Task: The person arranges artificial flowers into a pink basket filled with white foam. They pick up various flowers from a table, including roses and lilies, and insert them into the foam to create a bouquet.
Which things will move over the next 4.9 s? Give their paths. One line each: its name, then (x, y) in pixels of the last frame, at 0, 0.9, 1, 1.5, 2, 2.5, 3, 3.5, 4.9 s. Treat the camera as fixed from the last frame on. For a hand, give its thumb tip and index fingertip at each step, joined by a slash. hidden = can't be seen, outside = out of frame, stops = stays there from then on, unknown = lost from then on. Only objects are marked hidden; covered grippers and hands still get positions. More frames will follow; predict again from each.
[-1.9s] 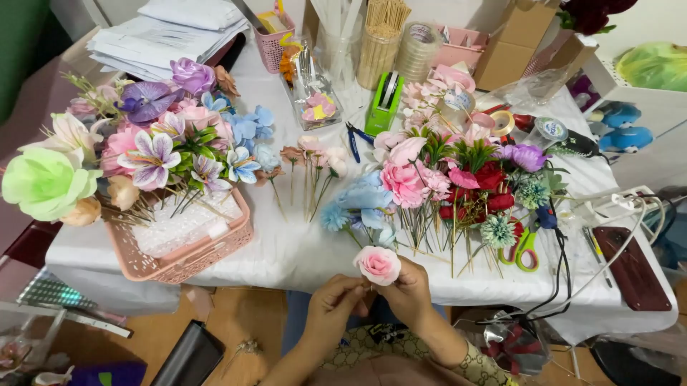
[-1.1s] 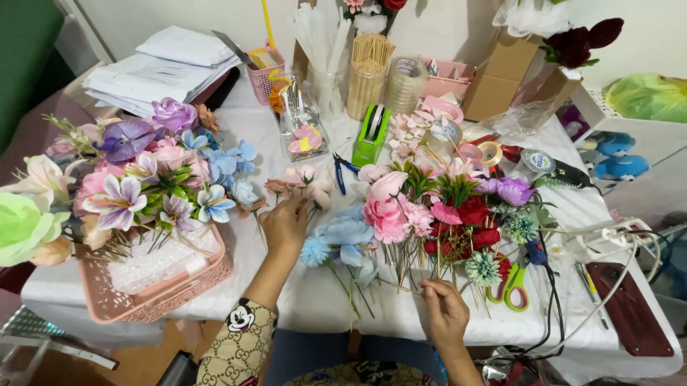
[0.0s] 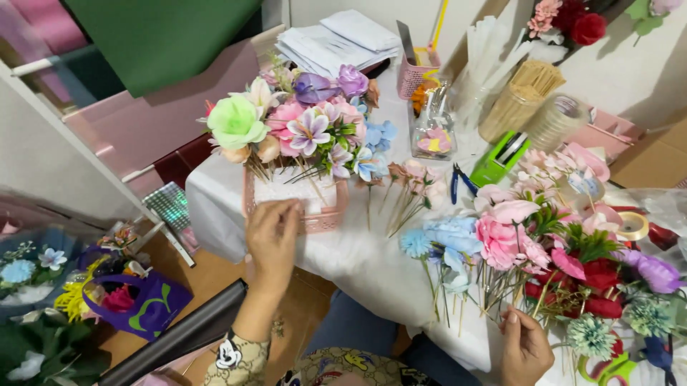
large light green rose: (236, 122) (216, 121) (189, 134) (380, 230) (439, 295) (545, 303) outside outside outside
left hand: (299, 208)/(297, 201) (233, 138)/(235, 151) (221, 148)/(223, 155) (385, 258)/(387, 265) (437, 315)/(442, 298) (410, 268)/(412, 257) (407, 269)/(407, 268) (404, 269)/(404, 267) (407, 274)/(405, 272)
right hand: (516, 314)/(514, 307) (516, 312)/(515, 306) (517, 313)/(515, 307) (484, 324)/(481, 314) (447, 353)/(442, 343) (509, 356)/(507, 346) (651, 385)/(668, 378) (627, 358)/(646, 344) (615, 376)/(614, 366)

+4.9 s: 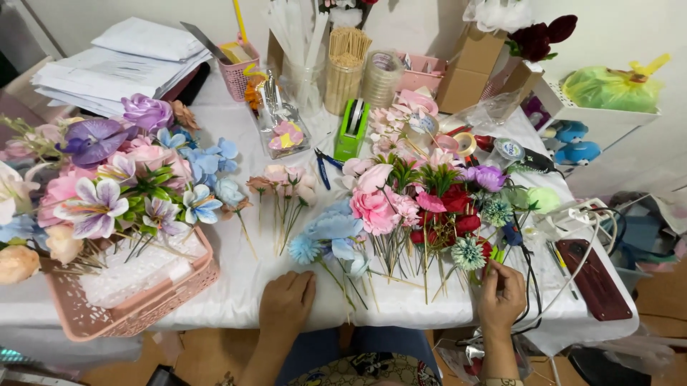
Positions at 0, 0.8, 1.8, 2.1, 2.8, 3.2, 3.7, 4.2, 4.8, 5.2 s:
peach rose: (16, 264) (16, 264) (16, 264) (32, 248) outside (276, 283) (334, 265) (332, 268) (269, 201) (270, 193)
left hand: (313, 279)/(310, 277) (311, 276)/(310, 274) (56, 290)/(56, 288) (68, 265)/(66, 267) (5, 300)/outside (301, 300)/(296, 282) (347, 290)/(346, 294) (341, 305)/(343, 299) (273, 234)/(271, 236) (271, 229)/(272, 222)
right hand: (496, 269)/(492, 262) (489, 266)/(532, 250) (435, 284)/(457, 269) (445, 288)/(461, 273) (455, 289)/(468, 276) (388, 310)/(380, 307) (362, 319)/(351, 315) (363, 324)/(353, 318) (394, 292)/(390, 286) (392, 290)/(387, 284)

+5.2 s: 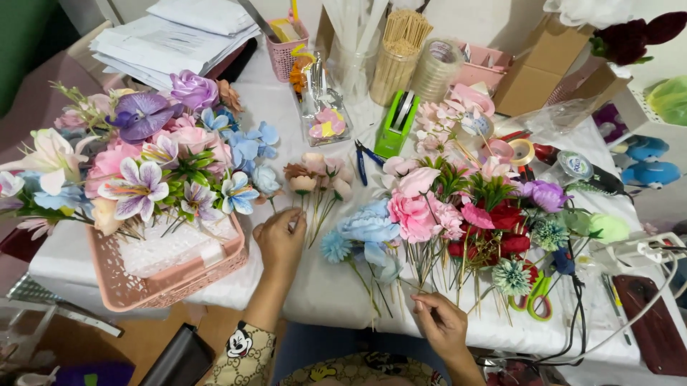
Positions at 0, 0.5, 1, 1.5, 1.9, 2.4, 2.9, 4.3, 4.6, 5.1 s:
peach rose: (106, 214) (106, 214) (106, 214) (96, 202) (82, 211) (44, 216) outside (344, 309) (346, 310) (349, 312)
left hand: (300, 220)/(301, 213) (305, 257)/(302, 252) (124, 245)/(117, 242) (125, 209)/(111, 215) (110, 215)/(87, 222) (84, 216)/(36, 216) (58, 294)/outside (353, 322)/(351, 336) (353, 329)/(352, 344) (355, 330)/(356, 335)
right hand: (418, 303)/(414, 296) (418, 302)/(415, 296) (411, 309)/(409, 302) (410, 308)/(407, 301) (410, 310)/(407, 303) (409, 309)/(406, 303) (412, 314)/(409, 307) (356, 345)/(342, 341) (358, 347)/(345, 344) (353, 346)/(347, 363)

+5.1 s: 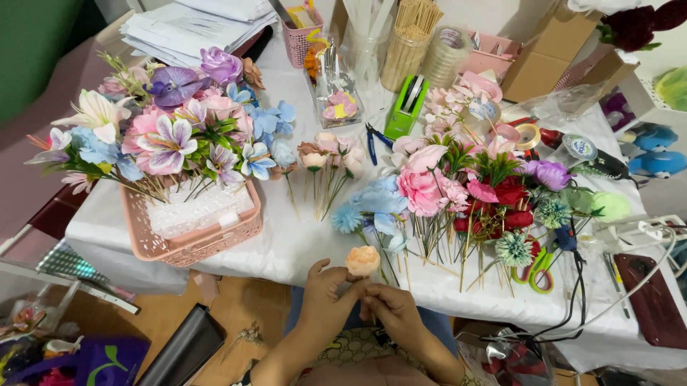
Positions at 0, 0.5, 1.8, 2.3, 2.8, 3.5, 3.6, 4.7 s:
peach rose: (363, 261) (363, 266) (323, 165) (334, 156) (327, 158) stops
pink basket with white foam: (193, 217) (193, 217) (193, 217) (193, 217) (193, 217) (204, 216) (205, 218) (212, 218)
white lily: (98, 114) (98, 114) (98, 114) (98, 114) (98, 114) (98, 114) (98, 114) (160, 242)
left hand: (367, 280)/(368, 284) (353, 283)/(356, 293) (324, 206)/(322, 201) (324, 182)/(325, 194) (225, 229)/(216, 220) (223, 254)/(216, 247) (202, 241)/(200, 241) (209, 246)/(182, 234)
right hand: (365, 295)/(360, 311) (359, 299)/(352, 313) (426, 268)/(419, 260) (438, 267)/(432, 259) (439, 259)/(436, 253) (435, 256)/(433, 250) (435, 256)/(432, 251) (431, 264)/(428, 257)

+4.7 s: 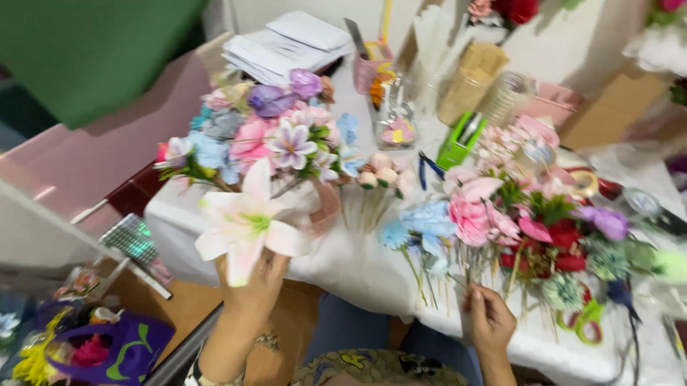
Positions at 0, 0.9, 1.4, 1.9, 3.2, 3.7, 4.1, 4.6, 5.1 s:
white lily: (252, 223) (399, 184) (404, 170) (409, 182) stops
thin wooden skewer: hidden hidden hidden hidden hidden (240, 143) (315, 230) (361, 259) (352, 255)
left hand: (286, 235)/(266, 220) (394, 250)/(390, 250) (379, 213)/(377, 211) (384, 212)/(380, 215) (267, 163)/(265, 162) (236, 165)/(231, 159) (314, 235)/(315, 228) (351, 266)/(363, 265) (285, 203)/(281, 205)
right hand: (477, 293)/(474, 286) (473, 296)/(466, 292) (475, 301)/(468, 295) (477, 299)/(469, 292) stops

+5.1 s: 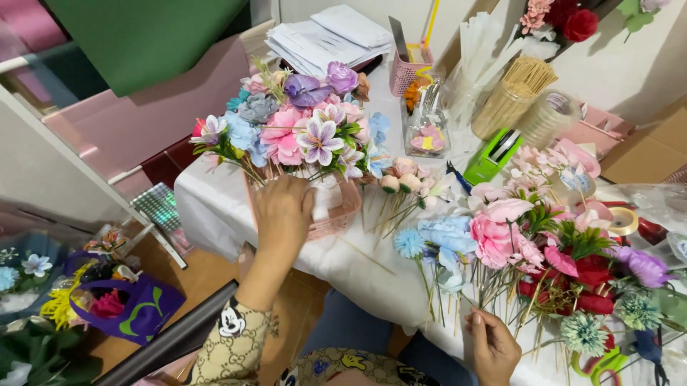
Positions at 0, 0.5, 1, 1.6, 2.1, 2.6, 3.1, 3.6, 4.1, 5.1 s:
small purple-white lily with leaves: (350, 162) (350, 162) (339, 165) (321, 162) (320, 156) (266, 183) (481, 243) (570, 221) (550, 212) (550, 212)
large purple-white lily with leaves: (319, 140) (319, 140) (319, 140) (319, 140) (319, 140) (319, 140) (319, 140) (319, 140) (319, 140) (215, 174)
left hand: (309, 192)/(305, 194) (305, 184)/(310, 181) (302, 184)/(304, 181) (286, 196)/(286, 190) (285, 196)/(287, 190) (311, 197)/(316, 211) (489, 311)/(496, 324) (456, 319)/(464, 313) (374, 236)/(376, 235) (270, 186)/(268, 177)
right hand: (480, 317)/(475, 309) (476, 317)/(471, 310) (474, 318)/(470, 309) (475, 319)/(470, 312) (474, 321)/(469, 313) (480, 318)/(474, 311) (465, 331)/(460, 321) (514, 298)/(528, 279) (516, 309)/(519, 297) (509, 311)/(504, 302)

